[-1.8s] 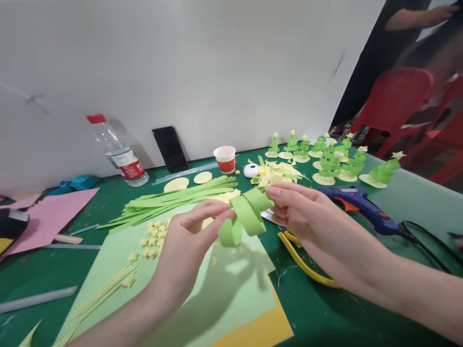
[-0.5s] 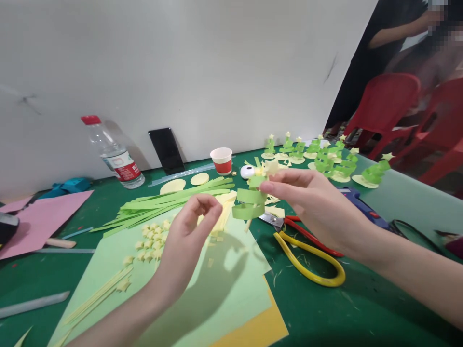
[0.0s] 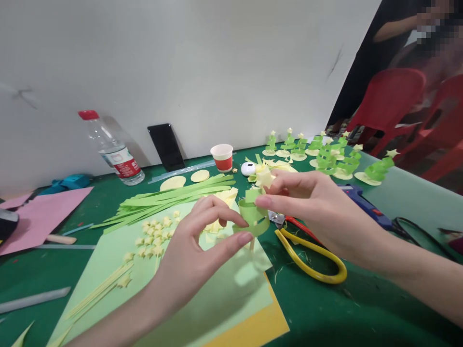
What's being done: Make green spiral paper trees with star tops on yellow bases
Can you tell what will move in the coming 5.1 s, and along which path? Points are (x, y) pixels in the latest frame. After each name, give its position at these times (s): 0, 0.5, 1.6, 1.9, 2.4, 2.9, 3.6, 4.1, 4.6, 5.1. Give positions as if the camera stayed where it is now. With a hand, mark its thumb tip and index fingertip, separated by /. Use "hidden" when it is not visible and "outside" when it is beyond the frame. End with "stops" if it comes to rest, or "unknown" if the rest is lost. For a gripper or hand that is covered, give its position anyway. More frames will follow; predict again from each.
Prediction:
green spiral paper tree with star top: (255, 210) (255, 219) (253, 188) (251, 192) (254, 187) (260, 183) (250, 217) (251, 217) (244, 221) (245, 208)
round yellow paper base: (200, 175) (200, 175) (200, 175) (200, 175) (198, 176) (225, 230) (243, 306) stops
left hand: (246, 229)/(245, 238) (257, 237)/(249, 255) (170, 177)/(172, 178) (191, 178)/(191, 175) (203, 176)/(204, 174) (215, 229)/(221, 231) (249, 257)/(241, 266) (239, 248)/(220, 278) (224, 243)/(209, 280) (239, 255)/(262, 279)
right hand: (252, 205)/(277, 217) (247, 218)/(276, 229) (252, 180)/(258, 186) (252, 184)/(258, 191) (254, 180)/(261, 188) (260, 174)/(265, 179) (247, 203)/(266, 220) (253, 201)/(271, 224) (249, 212)/(274, 227) (254, 201)/(269, 206)

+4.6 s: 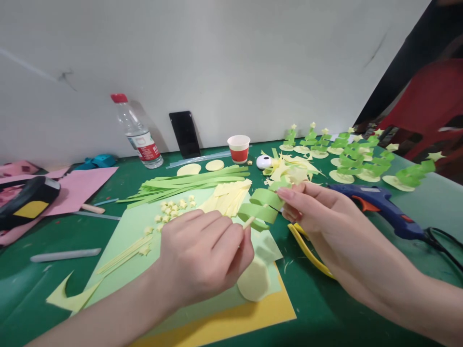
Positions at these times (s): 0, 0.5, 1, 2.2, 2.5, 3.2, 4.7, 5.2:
green spiral paper tree with star top: (264, 204) (267, 190) (268, 191) (264, 194) (265, 194) (263, 195) (257, 205) (258, 208)
left hand: (242, 223)/(225, 256) (259, 234)/(282, 257) (257, 230)/(270, 249) (256, 236)/(264, 249) (262, 241)/(270, 252) (271, 248)/(269, 257) (281, 256)/(277, 258) (283, 257)/(287, 258)
right hand: (272, 194)/(295, 213) (278, 184)/(291, 193) (285, 181)/(291, 190) (277, 184)/(288, 200) (277, 182)/(286, 199) (276, 184)/(283, 202) unknown

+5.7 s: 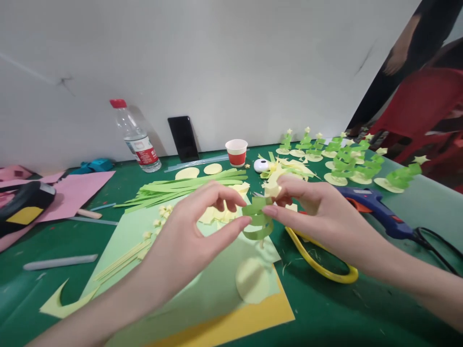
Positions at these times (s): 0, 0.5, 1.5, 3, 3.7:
green spiral paper tree with star top: (259, 217) (254, 228) (255, 223) (248, 245) (244, 248)
blue hot glue gun: (370, 204) (370, 204) (370, 204) (401, 185) (324, 242)
left hand: (250, 217)/(243, 220) (255, 222)/(253, 226) (251, 219)/(245, 221) (240, 239)/(239, 243) (242, 242)/(240, 243)
right hand: (260, 204)/(279, 220) (257, 225)/(259, 235) (266, 205)/(262, 197) (395, 200)/(393, 204) (316, 280)/(329, 253)

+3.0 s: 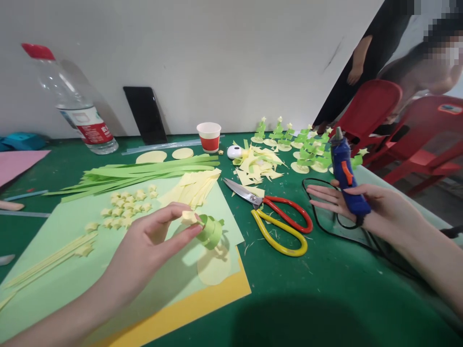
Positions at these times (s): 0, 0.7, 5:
green spiral paper tree with star top: (208, 230) (203, 234) (221, 253)
blue hot glue gun: (346, 172) (285, 222) hidden
left hand: (198, 225)/(197, 229) (201, 228)/(199, 230) (213, 250)/(223, 262)
right hand: (341, 184)/(339, 188) (272, 258)/(286, 233) unknown

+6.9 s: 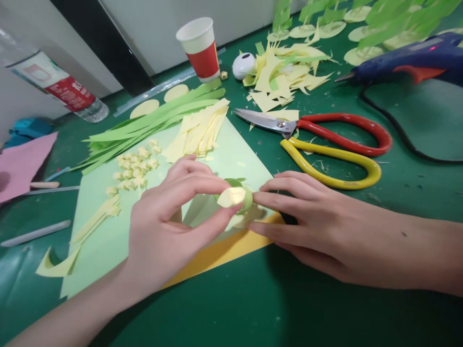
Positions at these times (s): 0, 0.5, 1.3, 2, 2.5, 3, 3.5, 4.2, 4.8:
green spiral paper tree with star top: (239, 198) (239, 196) (233, 198) (224, 203) (228, 209) (221, 181) (213, 173) (216, 167) (222, 164)
round yellow paper base: (245, 214) (245, 214) (245, 214) (245, 214) (245, 214) (220, 203) (218, 188) (223, 184) (228, 183)
left hand: (235, 197)/(238, 206) (232, 197)/(237, 208) (239, 199)/(239, 209) (238, 202)/(232, 170) (244, 206)/(229, 168) (179, 188)/(192, 195) (213, 218)/(231, 207) stops
right hand: (277, 239)/(251, 235) (277, 239)/(250, 236) (299, 217)/(282, 230) (235, 204)/(235, 203) (242, 214)/(235, 219) (235, 177)/(233, 187) (225, 167)/(223, 173) (225, 163)/(230, 174) (224, 158)/(225, 167)

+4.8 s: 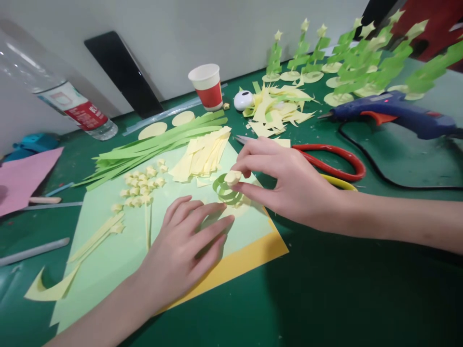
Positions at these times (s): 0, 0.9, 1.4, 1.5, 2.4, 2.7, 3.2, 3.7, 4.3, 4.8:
left hand: (218, 232)/(234, 223) (218, 233)/(234, 225) (216, 231)/(224, 224) (213, 223)/(219, 219) (229, 198)/(234, 207) (226, 195)/(213, 188) (230, 191)/(228, 189) (231, 193)/(228, 201) stops

